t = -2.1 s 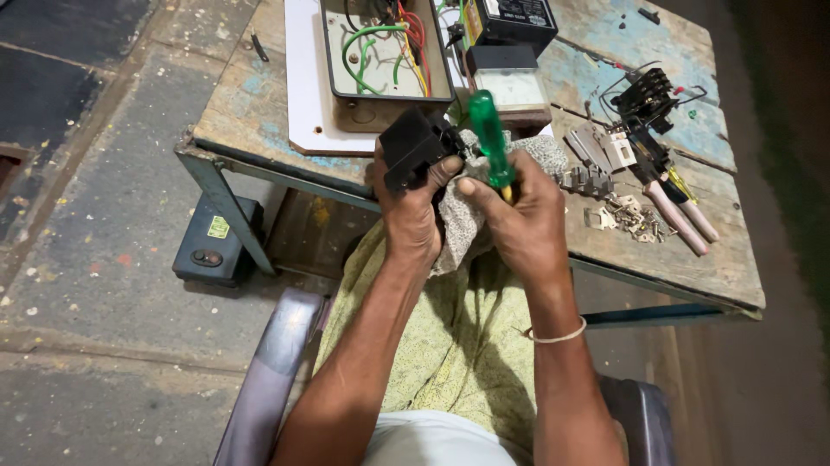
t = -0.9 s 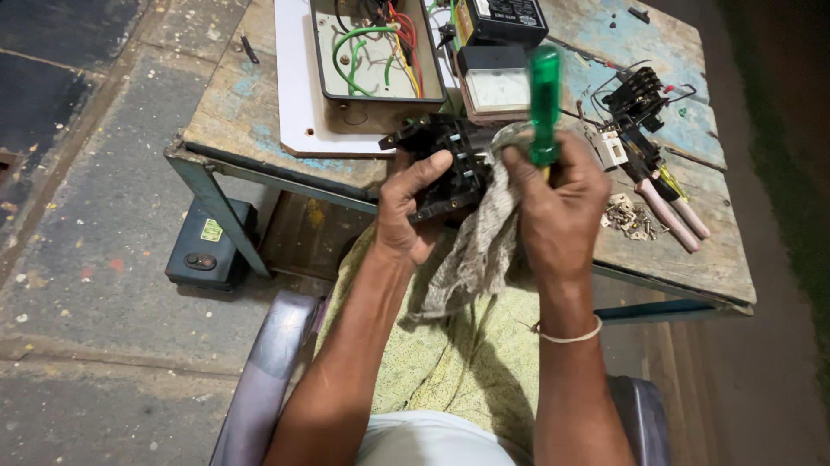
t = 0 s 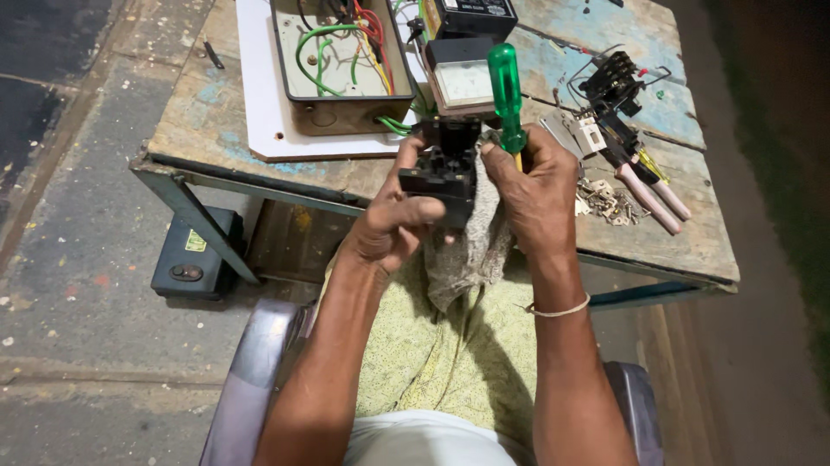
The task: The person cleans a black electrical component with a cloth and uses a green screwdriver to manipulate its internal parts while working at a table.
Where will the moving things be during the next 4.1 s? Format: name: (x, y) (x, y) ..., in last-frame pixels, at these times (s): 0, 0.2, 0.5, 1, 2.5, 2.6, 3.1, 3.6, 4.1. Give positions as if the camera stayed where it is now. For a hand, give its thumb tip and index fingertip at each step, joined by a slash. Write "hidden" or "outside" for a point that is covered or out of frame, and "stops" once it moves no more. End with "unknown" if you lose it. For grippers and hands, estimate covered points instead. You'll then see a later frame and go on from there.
black electrical contactor block: (444, 172) (439, 163) (428, 163) (420, 160) (423, 171) (424, 171) (415, 171) (418, 177) (395, 169)
green-handled screwdriver: (514, 136) (522, 135) (539, 131) (505, 130) (558, 179) (573, 158) (538, 199) (522, 139) (488, 172)
grey speckled cloth: (472, 239) (468, 233) (468, 218) (461, 219) (449, 241) (453, 242) (443, 228) (450, 236) (446, 217)
left hand: (434, 207)/(444, 133) (424, 186)/(434, 143) (406, 164)/(430, 150) (420, 170)/(430, 149) (427, 168)/(423, 151) (426, 169)/(424, 151) (417, 164)/(408, 149) (420, 174)/(412, 146) (381, 170)/(396, 138)
right hand: (484, 150)/(489, 157) (495, 142)/(503, 157) (504, 135)/(512, 139) (484, 137)/(504, 125) (553, 127)/(521, 164) (575, 116)/(535, 169) (514, 146)/(501, 179) (516, 88)/(501, 119) (449, 172)/(459, 108)

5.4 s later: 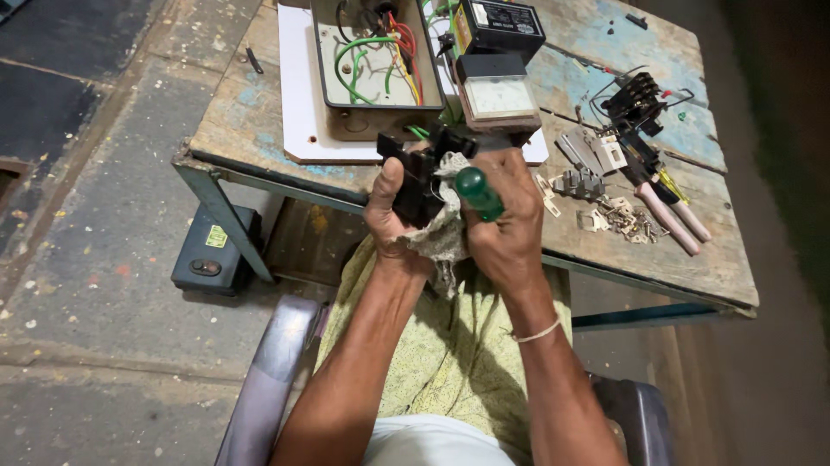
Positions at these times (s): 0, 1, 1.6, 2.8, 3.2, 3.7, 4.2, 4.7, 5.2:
black electrical contactor block: (421, 172) (428, 161) (429, 155) (437, 160) (444, 166) (437, 155) (431, 160) stops
green-handled screwdriver: (488, 205) (481, 220) (493, 207) (603, 169) (588, 183) (581, 171) (502, 227) (639, 192) (555, 228)
grey speckled cloth: (444, 227) (442, 238) (447, 246) (437, 249) (443, 253) (439, 246) (430, 261) (457, 240) (460, 324)
left hand: (390, 164)/(424, 147) (379, 155)/(434, 140) (429, 181)/(451, 190) (437, 195)/(443, 154) (446, 196)/(451, 166) (438, 191)/(437, 134) (447, 196)/(454, 186) (437, 196)/(430, 145) (436, 197)/(431, 133)
right hand: (472, 194)/(459, 180) (474, 205)/(458, 181) (461, 192)/(466, 160) (635, 136)/(568, 165) (592, 145)/(549, 190) (634, 127)/(581, 173) (479, 192)/(483, 207) (659, 152)/(612, 182) (516, 209)/(516, 218)

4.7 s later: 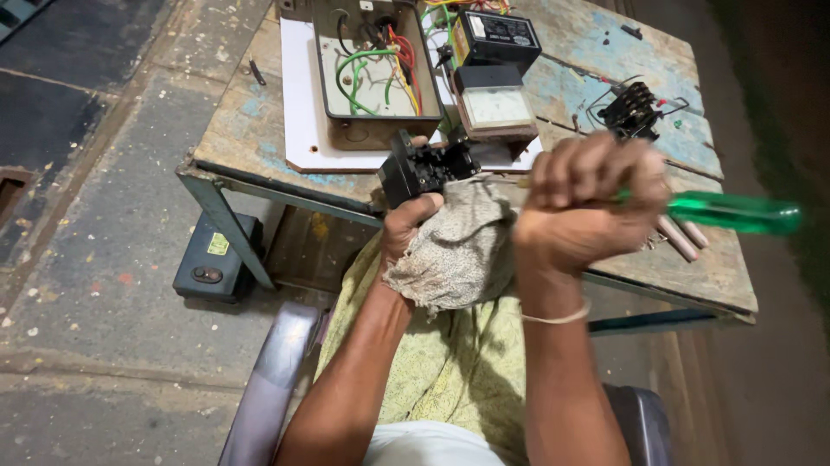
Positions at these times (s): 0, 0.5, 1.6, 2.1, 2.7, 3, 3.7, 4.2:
green-handled screwdriver: (629, 198) (549, 234) (625, 196) (489, 202) (631, 166) (552, 164) (581, 184) (577, 195)
grey speckled cloth: (453, 246) (456, 329) (507, 247) (462, 223) (484, 217) (467, 233) (476, 223) (472, 230)
left hand: (433, 203)/(425, 152) (432, 204)/(426, 141) (421, 180)/(444, 138) (436, 189)/(444, 175) (450, 189)/(453, 181) (446, 192)/(451, 180) (444, 193)/(449, 192) (452, 199)/(448, 164)
right hand: (647, 159)/(603, 188) (510, 215)/(511, 224) (597, 204)/(598, 198) (470, 202)/(467, 171) (707, 142)/(627, 169) (565, 155)/(542, 179) (557, 185)/(546, 188) (506, 186)/(499, 180)

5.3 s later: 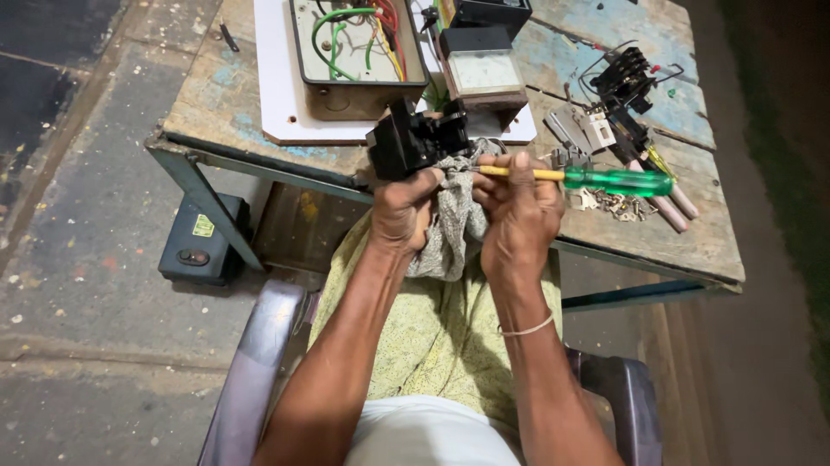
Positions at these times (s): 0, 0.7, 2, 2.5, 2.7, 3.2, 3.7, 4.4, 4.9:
black electrical contactor block: (415, 138) (415, 127) (416, 124) (420, 127) (424, 124) (422, 127) (425, 132) stops
green-handled screwdriver: (565, 176) (549, 192) (537, 172) (565, 164) (518, 167) (563, 182) (552, 197) (565, 226) (575, 207)
grey speckled cloth: (453, 215) (442, 210) (429, 204) (444, 210) (430, 207) (442, 210) (439, 214) (453, 208) (451, 216)
left hand: (440, 167)/(423, 116) (420, 158)/(435, 147) (380, 135)/(407, 125) (401, 137)/(426, 127) (400, 136)/(454, 154) (403, 137)/(436, 131) (405, 147)/(412, 124) (382, 130)/(416, 113) (385, 135)/(413, 115)
right hand: (523, 157)/(506, 164) (479, 168)/(471, 164) (512, 154)/(489, 159) (511, 150)/(492, 158) (515, 152)/(493, 160) (512, 159)/(498, 157) (477, 165)/(472, 170) (516, 188)/(505, 175) (538, 183)/(517, 182)

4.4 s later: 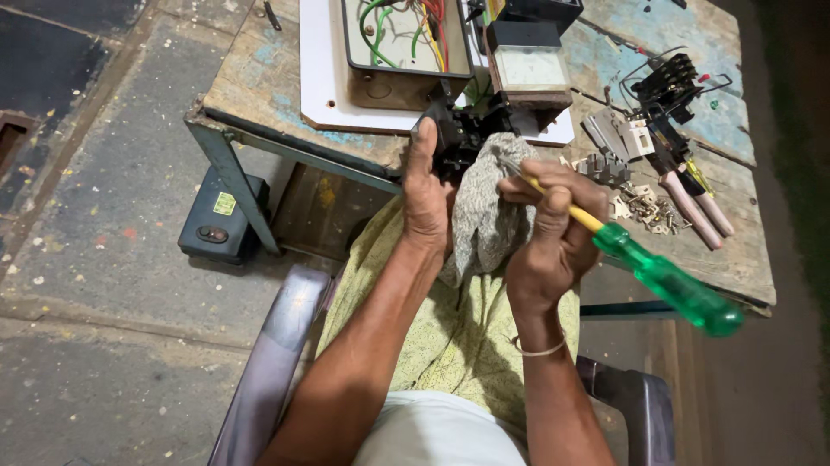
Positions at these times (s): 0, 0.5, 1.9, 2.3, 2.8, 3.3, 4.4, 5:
green-handled screwdriver: (610, 238) (616, 219) (587, 227) (631, 228) (586, 203) (621, 206) (618, 183) (597, 218)
grey speckled cloth: (486, 210) (484, 217) (465, 215) (469, 212) (459, 216) (465, 215) (462, 225) (453, 218)
left hand: (424, 126)/(457, 111) (427, 131)/(454, 113) (454, 162)/(491, 169) (446, 161)/(489, 173) (425, 145)/(478, 167) (439, 166)/(503, 173) (430, 133)/(476, 149) (422, 131)/(469, 174)
right hand: (563, 196)/(550, 181) (580, 192)/(557, 189) (529, 169)/(499, 159) (607, 186)/(544, 172) (544, 147)/(495, 161) (607, 151)/(543, 172) (508, 154)/(506, 162) (503, 172)/(495, 173)

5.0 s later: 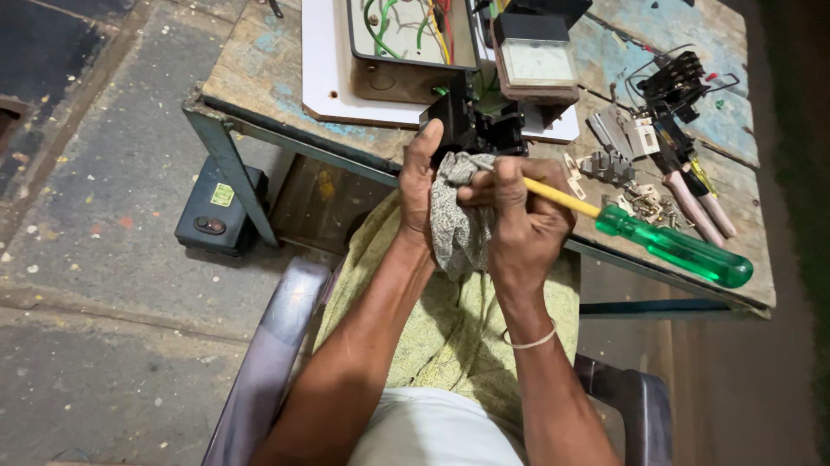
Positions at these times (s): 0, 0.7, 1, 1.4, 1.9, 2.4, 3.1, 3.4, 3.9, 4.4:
black electrical contactor block: (468, 122) (474, 124) (473, 111) (476, 111) (494, 118) (497, 117) (500, 117) (502, 120) (507, 125) (500, 124)
green-handled screwdriver: (606, 216) (616, 179) (634, 209) (588, 236) (645, 201) (624, 229) (600, 240) (639, 217) (646, 218) (633, 202)
grey speckled cloth: (458, 214) (462, 227) (467, 206) (462, 207) (475, 217) (471, 208) (473, 216) stops
left hand: (429, 125)/(476, 169) (462, 161)/(484, 173) (461, 140)/(500, 163) (460, 138)/(476, 157) (481, 151)/(500, 157) (469, 127)/(487, 160) (480, 129)/(494, 148) (485, 130)/(509, 147) (488, 138)/(499, 159) (476, 137)/(510, 161)
right hand: (511, 168)/(503, 169) (512, 149)/(504, 156) (530, 164)/(521, 170) (501, 161)/(498, 163) (529, 159)/(520, 157) (524, 162)/(514, 164) (511, 170)/(515, 170) (534, 164)/(523, 165) (532, 163)/(524, 162) (541, 162)/(522, 171)

